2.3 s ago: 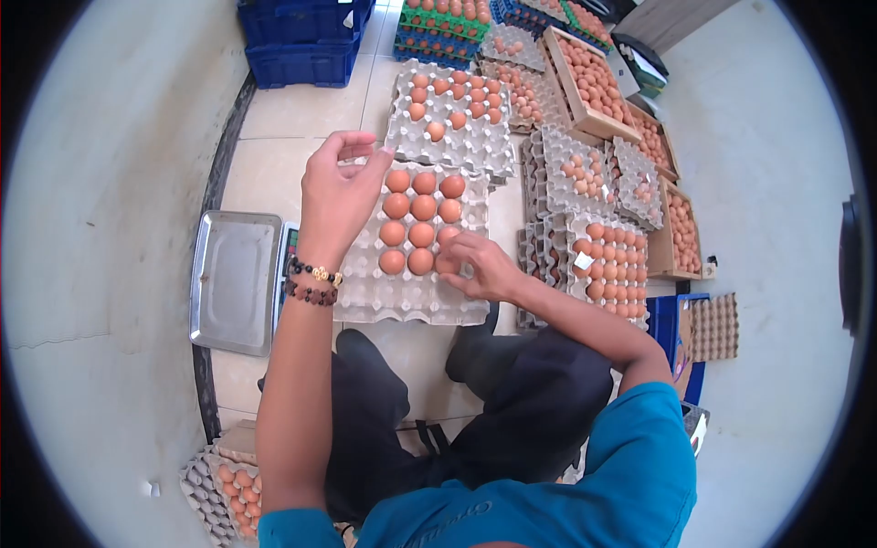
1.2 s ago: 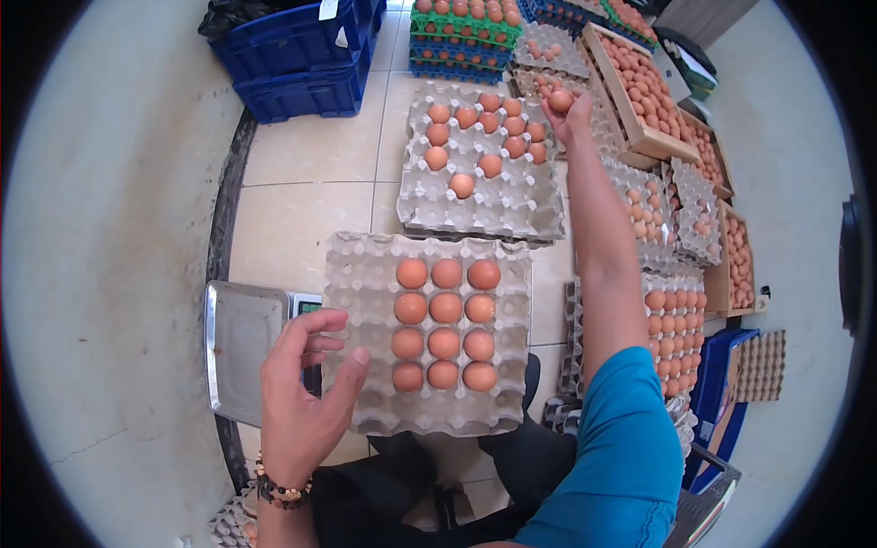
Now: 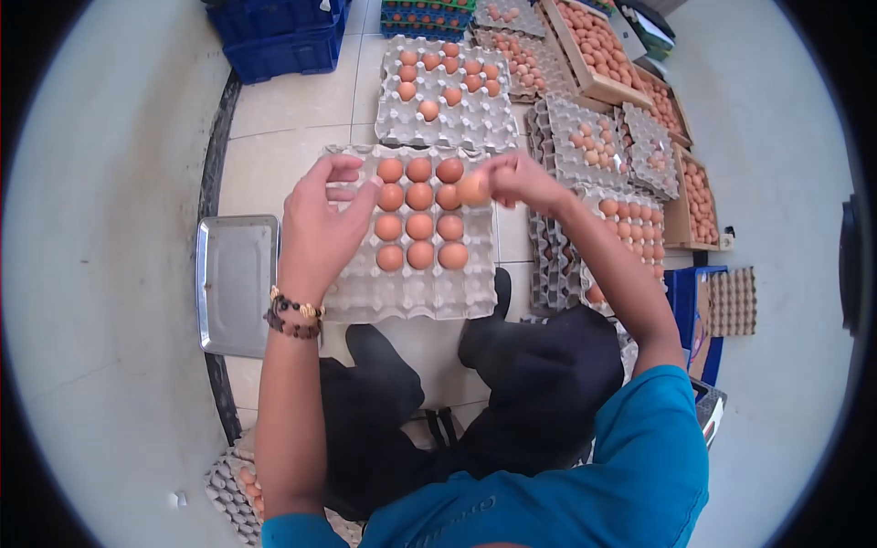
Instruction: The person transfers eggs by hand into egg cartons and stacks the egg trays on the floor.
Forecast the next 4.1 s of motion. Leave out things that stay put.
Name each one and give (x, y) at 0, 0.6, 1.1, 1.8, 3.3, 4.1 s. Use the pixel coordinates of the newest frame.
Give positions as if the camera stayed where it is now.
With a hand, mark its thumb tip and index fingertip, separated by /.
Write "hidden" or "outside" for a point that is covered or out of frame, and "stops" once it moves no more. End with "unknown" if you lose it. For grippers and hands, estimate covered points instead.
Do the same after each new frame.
brown egg: hidden (508, 243) (478, 229) stops
brown egg: (473, 189) (479, 255) stops
brown egg: (491, 71) (491, 71) (491, 71) (489, 70) hidden (476, 264)
brown egg: (473, 67) (473, 67) (473, 67) (473, 67) (467, 132) (379, 296)
left hand: (377, 182)/(357, 166) (377, 175)/(356, 161) (378, 177)/(356, 162) (385, 191)/(364, 169) (436, 194)/(418, 132) (352, 263)/(410, 234)
right hand: (486, 183)/(476, 185) (489, 239)/(484, 229) (478, 238)/(478, 227) (491, 76)/(487, 62) (479, 119)/(476, 139) (467, 303)/(469, 234)

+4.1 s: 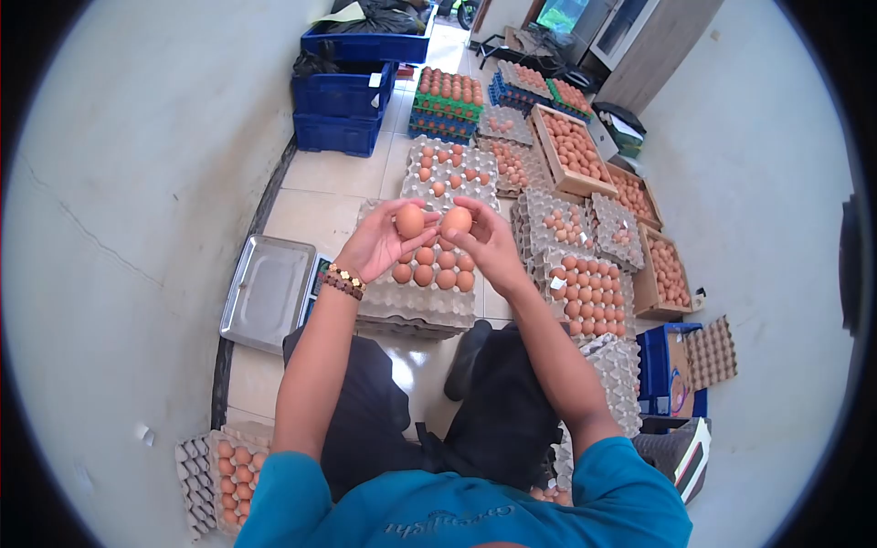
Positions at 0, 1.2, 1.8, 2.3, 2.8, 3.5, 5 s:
brown egg: (456, 222) (224, 523) (232, 529) stops
brown egg: (410, 221) (236, 539) (246, 547) hidden hidden hidden (249, 536)
brown egg: (438, 188) (438, 188) (438, 188) (438, 188) (438, 188) hidden (289, 405)
brown egg: (455, 181) (455, 181) (455, 181) (455, 181) (455, 181) (454, 180) (262, 426)
left hand: (403, 199)/(427, 202) (226, 521)/(216, 522) (231, 547)/(232, 541) (247, 534)/(239, 532) (242, 542)/(238, 547) (225, 454)/(209, 448) (260, 429)/(258, 403)
right hand: (450, 231)/(453, 205) (436, 239)/(429, 227) (444, 233)/(434, 228) (449, 227)/(442, 228) (489, 180)/(488, 180) (466, 159)/(461, 161) (294, 419)/(277, 386)

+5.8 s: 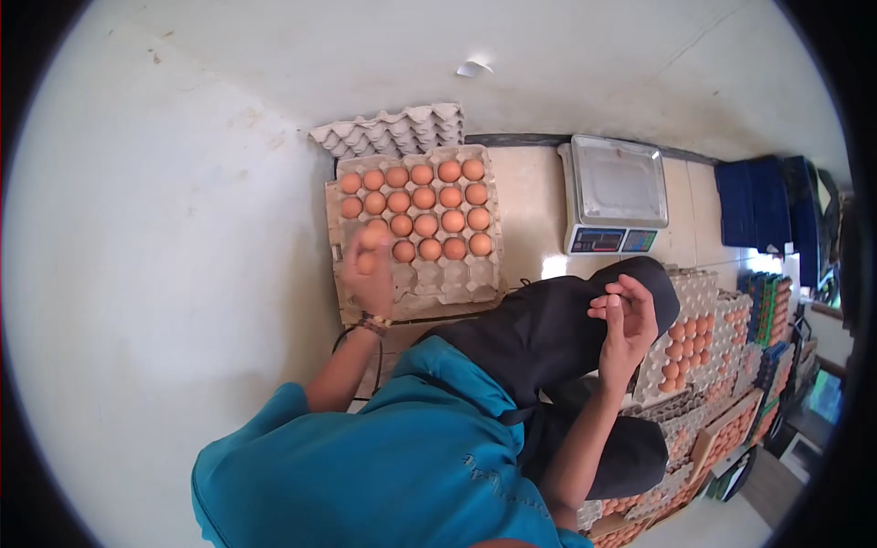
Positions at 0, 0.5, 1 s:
brown egg: (373, 238) (354, 231) (354, 233)
brown egg: (366, 262) (337, 247) (337, 253)
left hand: (387, 239)/(368, 228) (354, 231)/(343, 228) (327, 242)/(333, 233)
right hand: (614, 296)/(622, 276) (619, 295)/(626, 277) (633, 306)/(634, 287)

